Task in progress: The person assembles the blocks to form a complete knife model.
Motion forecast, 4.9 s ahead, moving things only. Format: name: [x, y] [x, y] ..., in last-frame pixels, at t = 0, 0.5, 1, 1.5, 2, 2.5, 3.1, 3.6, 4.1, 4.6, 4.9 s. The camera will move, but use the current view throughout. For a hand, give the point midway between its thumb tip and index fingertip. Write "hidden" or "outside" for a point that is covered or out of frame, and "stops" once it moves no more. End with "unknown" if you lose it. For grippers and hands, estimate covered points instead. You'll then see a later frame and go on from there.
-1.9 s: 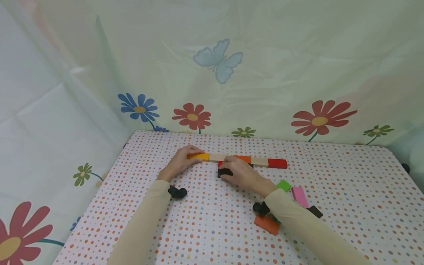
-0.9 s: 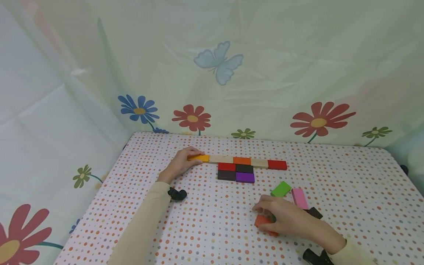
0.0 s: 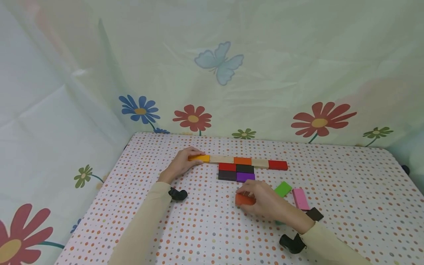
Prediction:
orange rectangular block: [245, 199] [227, 181] [225, 182] [226, 182] stops
green rectangular block: [283, 190] [283, 190] [283, 190] [283, 190] [283, 190] [283, 190] [281, 192] [281, 192] [257, 182] [247, 183] [246, 184]
left hand: [213, 158] [213, 158] [213, 158] [213, 158] [226, 166] [239, 181] stops
right hand: [247, 200] [231, 182] [228, 184] [230, 183] [260, 186] [293, 199] [288, 195] [286, 195] [263, 184] [254, 185] [253, 187]

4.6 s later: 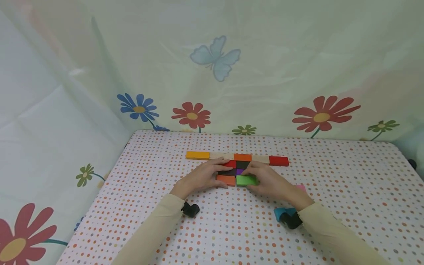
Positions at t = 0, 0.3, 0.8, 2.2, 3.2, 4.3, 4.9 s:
dark brown rectangular block: [313, 214] [313, 214] [313, 214] [312, 215] [302, 188] [265, 167] [264, 167]
right hand: [254, 182] [253, 184] [253, 185] [318, 215] [311, 191] [273, 170] [273, 169]

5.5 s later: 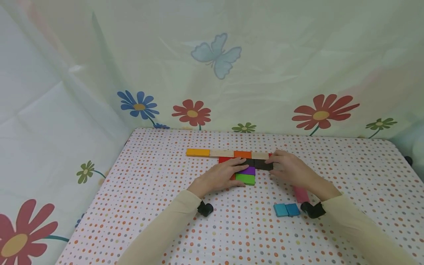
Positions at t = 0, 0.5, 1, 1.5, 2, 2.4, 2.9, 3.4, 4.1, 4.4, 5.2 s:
pink rectangular block: [301, 194] [301, 194] [301, 194] [280, 173] [266, 172] stops
right hand: [277, 170] [305, 200] [306, 199] [285, 177] [271, 175] [270, 175] [270, 175] [270, 175] [274, 186] [293, 211] [299, 208]

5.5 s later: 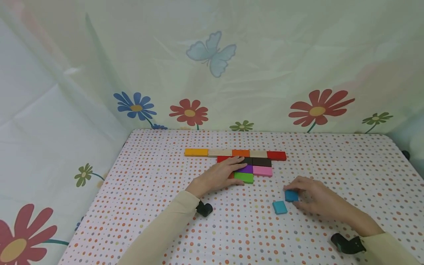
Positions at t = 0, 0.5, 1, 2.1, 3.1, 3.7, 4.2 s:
darker blue square block: [291, 196] [280, 164] [277, 164] stops
light blue square block: [280, 208] [280, 208] [280, 208] [280, 208] [281, 212] [264, 181] [259, 180]
right hand: [296, 197] [288, 166] [284, 166] [285, 172] [286, 214] [272, 184] [267, 181]

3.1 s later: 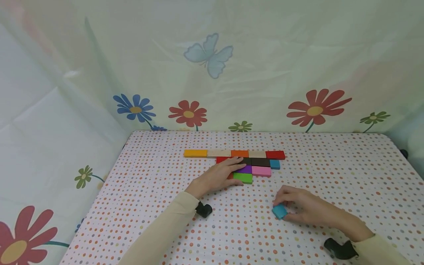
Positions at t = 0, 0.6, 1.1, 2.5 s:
light blue square block: [280, 212] [263, 181] [258, 180] [257, 179]
right hand: [285, 213] [270, 184] [266, 181] [282, 156]

